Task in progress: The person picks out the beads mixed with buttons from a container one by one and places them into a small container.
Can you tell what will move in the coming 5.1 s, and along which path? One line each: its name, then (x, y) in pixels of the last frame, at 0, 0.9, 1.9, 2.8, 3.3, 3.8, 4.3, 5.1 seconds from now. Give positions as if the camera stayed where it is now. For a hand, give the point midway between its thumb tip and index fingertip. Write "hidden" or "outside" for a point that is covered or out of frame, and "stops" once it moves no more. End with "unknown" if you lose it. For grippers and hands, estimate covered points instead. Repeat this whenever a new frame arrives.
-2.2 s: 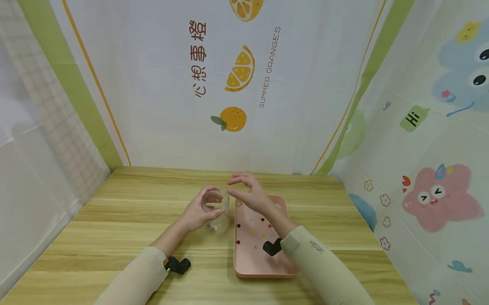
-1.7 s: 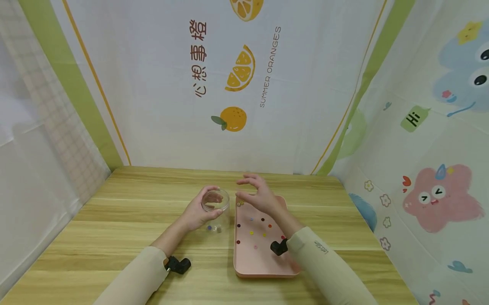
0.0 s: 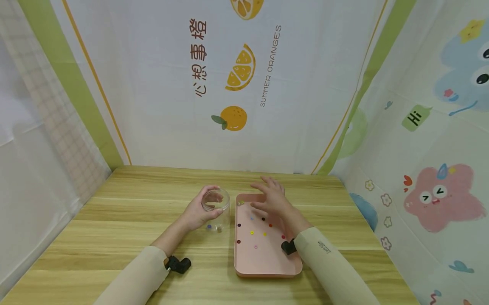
pale yellow bead: (242, 202) (242, 202) (242, 202) (246, 202) (249, 199) (251, 194) (251, 190) (238, 188)
right hand: (248, 195) (240, 202) (240, 204) (243, 205) (245, 201) (248, 195) (248, 191) (235, 189)

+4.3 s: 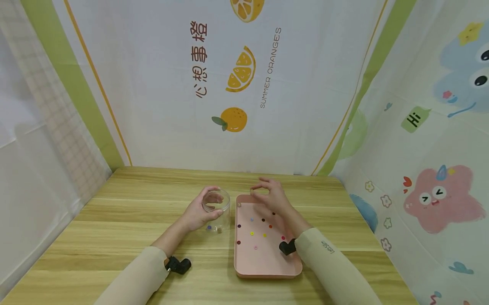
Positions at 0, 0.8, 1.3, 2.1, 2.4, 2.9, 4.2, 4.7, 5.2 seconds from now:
pale yellow bead: (251, 191) (238, 189) (228, 188) (214, 192) (211, 194) hidden hidden hidden hidden
right hand: (248, 192) (235, 190) (225, 190) (212, 194) (210, 195) (217, 191) (243, 192) (246, 197) (244, 200)

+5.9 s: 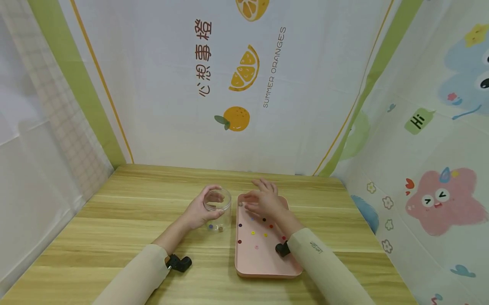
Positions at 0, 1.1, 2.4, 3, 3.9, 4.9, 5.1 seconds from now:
silvery gray bead: (241, 204) (241, 204) (244, 205) (247, 204) (247, 195) (239, 188) (236, 188)
right hand: (241, 202) (237, 206) (241, 209) (243, 206) (244, 198) (236, 190) (233, 190)

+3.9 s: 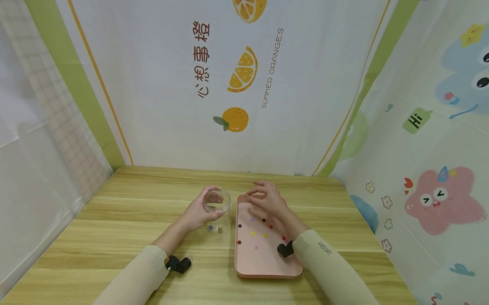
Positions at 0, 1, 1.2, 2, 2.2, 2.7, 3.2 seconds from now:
silvery gray bead: (246, 196) (238, 188) (235, 188) (227, 190) (223, 192) (217, 196) hidden
right hand: (243, 198) (235, 191) (232, 190) (223, 193) (221, 196) (216, 199) (215, 200)

